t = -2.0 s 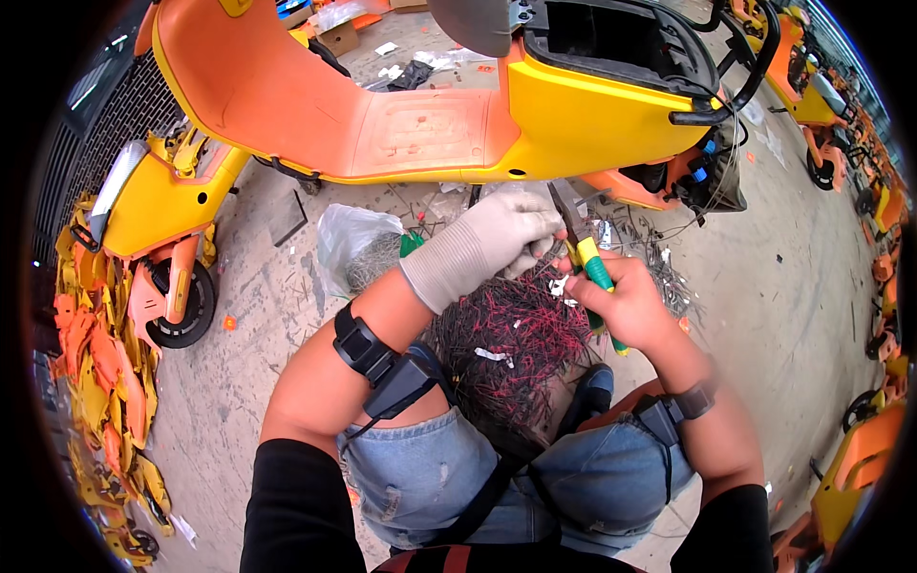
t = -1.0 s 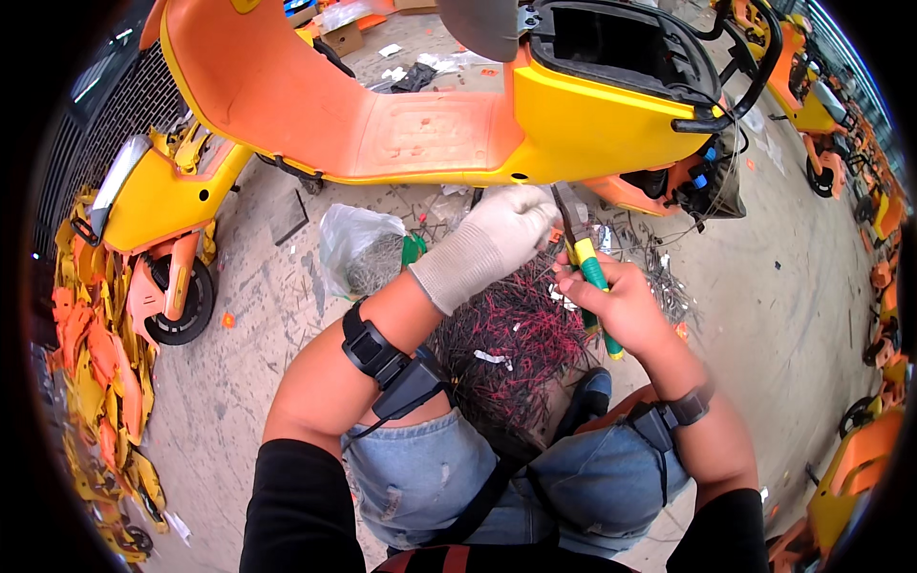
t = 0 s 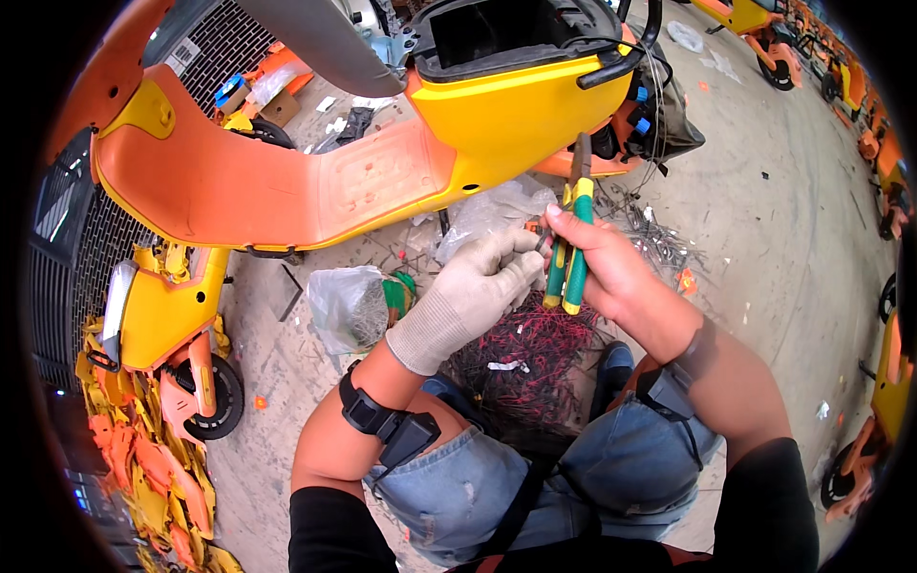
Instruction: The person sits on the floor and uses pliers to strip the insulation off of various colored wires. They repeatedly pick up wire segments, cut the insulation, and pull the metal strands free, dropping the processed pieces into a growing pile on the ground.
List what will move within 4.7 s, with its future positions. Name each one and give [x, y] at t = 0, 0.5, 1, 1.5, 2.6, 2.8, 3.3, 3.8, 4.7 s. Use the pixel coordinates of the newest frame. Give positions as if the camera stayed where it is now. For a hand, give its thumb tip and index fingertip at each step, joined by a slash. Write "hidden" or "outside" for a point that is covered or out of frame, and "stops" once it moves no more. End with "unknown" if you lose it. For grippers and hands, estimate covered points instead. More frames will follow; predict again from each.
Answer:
green and yellow pliers: [576, 218] [573, 203] [576, 207] [584, 208] [632, 179] [623, 181] [576, 197] [588, 202] [584, 206]
thin wire segment: [543, 241] [542, 249] [546, 251] [555, 242] [551, 273] [505, 197] [538, 221] [552, 228] [512, 200]
left hand: [533, 258]/[547, 257] [537, 258]/[551, 272] [537, 263]/[536, 256] [547, 264]/[540, 251] [540, 276]/[540, 287] [502, 230]/[518, 234] [537, 248]/[547, 250] [546, 254]/[555, 247] [509, 227]/[508, 219]
right hand: [552, 209]/[545, 224] [543, 226]/[539, 223] [539, 222]/[548, 236] [547, 216]/[562, 233] [593, 178]/[602, 193] [587, 201]/[602, 211] [542, 223]/[542, 218] [559, 216]/[552, 218] [555, 232]/[560, 232]

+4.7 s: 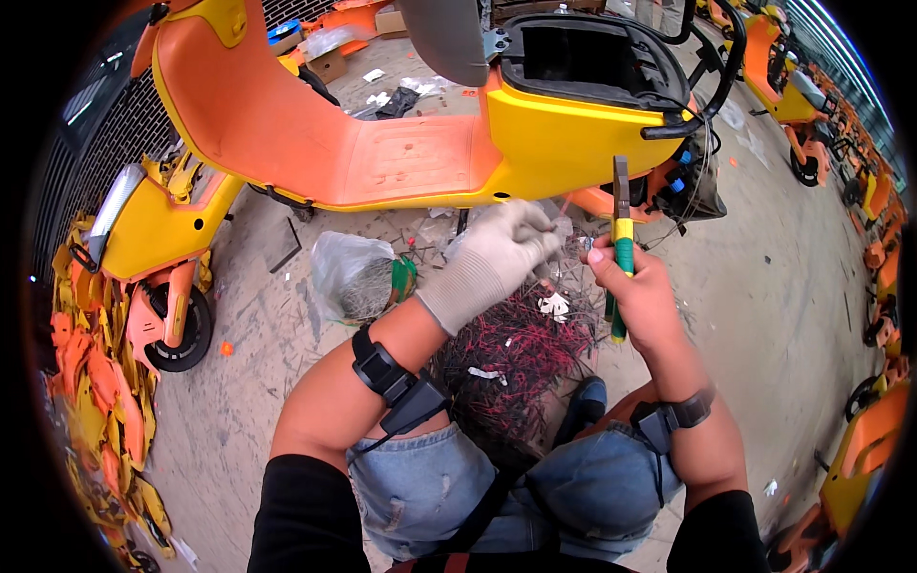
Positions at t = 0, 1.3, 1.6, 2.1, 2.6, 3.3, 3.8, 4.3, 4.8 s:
green and yellow pliers: [622, 239] [578, 271] [585, 277] [632, 244] [606, 251] [627, 237] [654, 234] [628, 239] [610, 246]
thin wire segment: [560, 215] [560, 233] [558, 239] [550, 221] [576, 264] [584, 263] [517, 207] [527, 212] [539, 233]
left hand: [552, 239]/[550, 231] [545, 251]/[539, 247] [545, 254]/[542, 253] [542, 231]/[545, 242] [568, 273]/[565, 279] [578, 259]/[575, 287] [505, 199]/[523, 211] [550, 231]/[554, 224] [568, 263]/[569, 224]
right hand: [592, 255]/[593, 257] [563, 303]/[570, 296] [575, 307]/[565, 304] [604, 261]/[597, 255] [586, 279]/[586, 264] [601, 277]/[594, 272] [627, 254]/[627, 243] [600, 261]/[596, 253] [581, 272]/[577, 272]

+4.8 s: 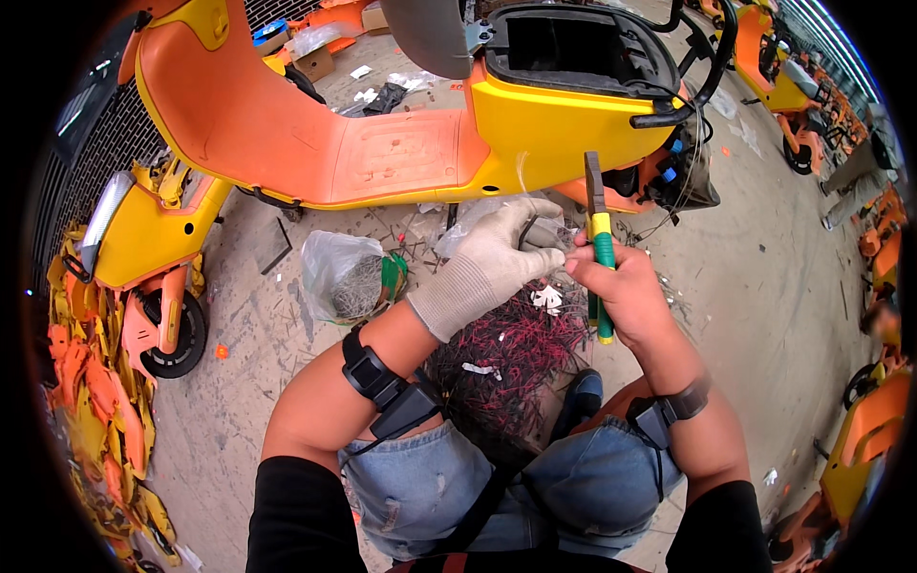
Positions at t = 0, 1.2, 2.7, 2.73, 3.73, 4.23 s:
green and yellow pliers: [600, 238] [586, 250] [543, 252] [540, 254] [545, 272] [551, 269]
thin wire segment: [527, 226] [299, 235] [479, 222] [481, 223] [506, 219] [520, 228]
left hand: [557, 256]/[558, 217] [314, 243]/[299, 229] [470, 226]/[475, 225] [472, 227]/[477, 226] [494, 220]/[501, 220] [510, 231]/[512, 233]
right hand: [571, 265]/[567, 265] [560, 268]/[562, 268] [526, 291]/[542, 295] [526, 294]/[541, 297] [532, 298]/[517, 286] [534, 296]/[523, 287]

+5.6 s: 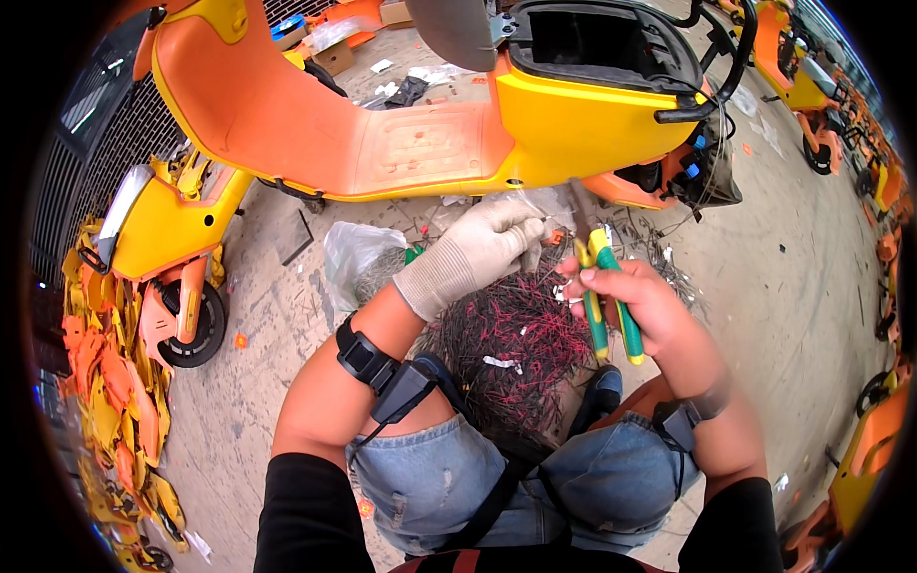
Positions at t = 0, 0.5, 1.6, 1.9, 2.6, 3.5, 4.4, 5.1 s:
green and yellow pliers: [600, 264] [604, 233] [626, 224] [627, 227] [637, 226] [651, 222] [649, 218] [644, 219]
thin wire segment: [549, 219] [576, 256] [581, 249] [562, 219] [551, 189] [597, 229] [604, 260] [597, 261]
left hand: [543, 223]/[547, 241] [571, 261]/[563, 281] [566, 234]/[570, 263] [537, 203]/[548, 232] [529, 203]/[549, 211] [591, 254]/[598, 267] [598, 266]/[598, 265] [595, 267]/[588, 274]
right hand: [588, 273]/[570, 273] [588, 266]/[590, 251] [600, 268]/[593, 264] [602, 269]/[595, 265] [602, 251]/[599, 248] [607, 238]/[603, 227] [607, 244]/[606, 249] [602, 246]/[600, 247]

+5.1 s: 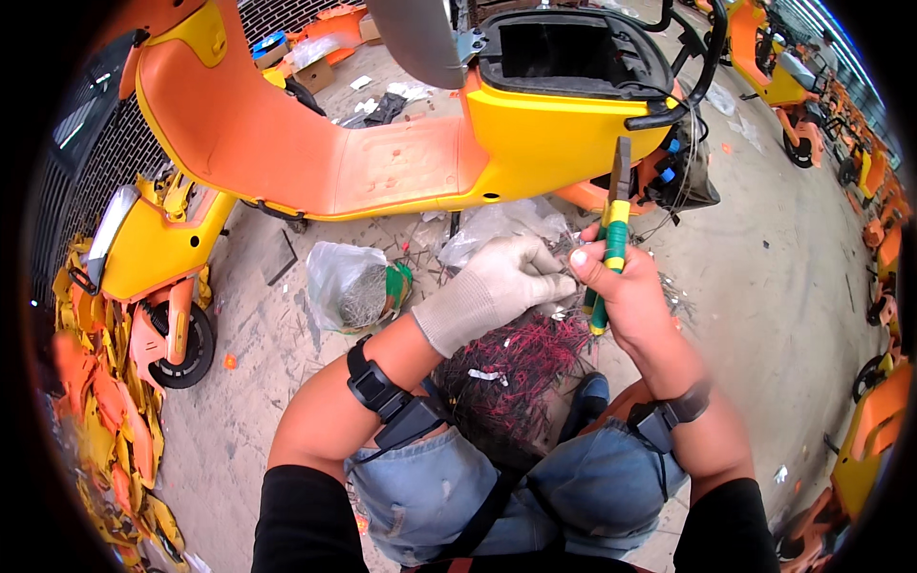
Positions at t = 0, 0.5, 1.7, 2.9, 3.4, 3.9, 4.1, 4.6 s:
green and yellow pliers: [615, 228] [617, 228] [629, 226] [639, 228] stops
thin wire segment: [570, 272] [570, 267] [579, 256] [571, 282] [571, 282] [571, 280] [576, 261] [579, 262]
right hand: [574, 257]/[572, 258] [577, 256]/[575, 257] [591, 245]/[591, 245] [600, 236]/[601, 234] [602, 234]/[602, 230] stops

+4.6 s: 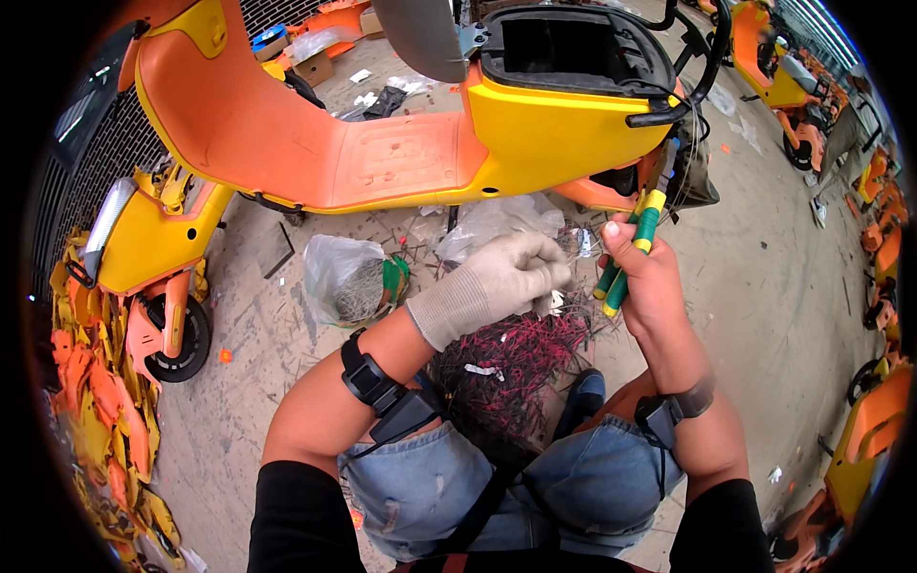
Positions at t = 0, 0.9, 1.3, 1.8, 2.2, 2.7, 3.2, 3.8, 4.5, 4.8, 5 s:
green and yellow pliers: [643, 221] [641, 218] [650, 218] [586, 229] [574, 238] [570, 247] [562, 255] [556, 262] stops
thin wire segment: [577, 258] [575, 275] [566, 265] [491, 198] [479, 205] [468, 189] [472, 190] [482, 188] [500, 171] [509, 177] [519, 182]
left hand: [563, 277]/[568, 277] [562, 287]/[564, 292] [552, 277]/[545, 282] [486, 200]/[501, 208] [487, 215]/[504, 210] [473, 195]/[491, 202] [478, 196]/[495, 204] [477, 196]/[490, 208] [485, 197]/[497, 212] [492, 200]/[498, 212] [497, 206]/[503, 213]
right hand: [607, 227]/[603, 232] [607, 227]/[605, 225] [612, 223]/[613, 219] [558, 282]/[558, 276] [549, 289]/[548, 286] [551, 300]/[548, 295] [548, 310]/[546, 304] [546, 317]/[546, 309] stops

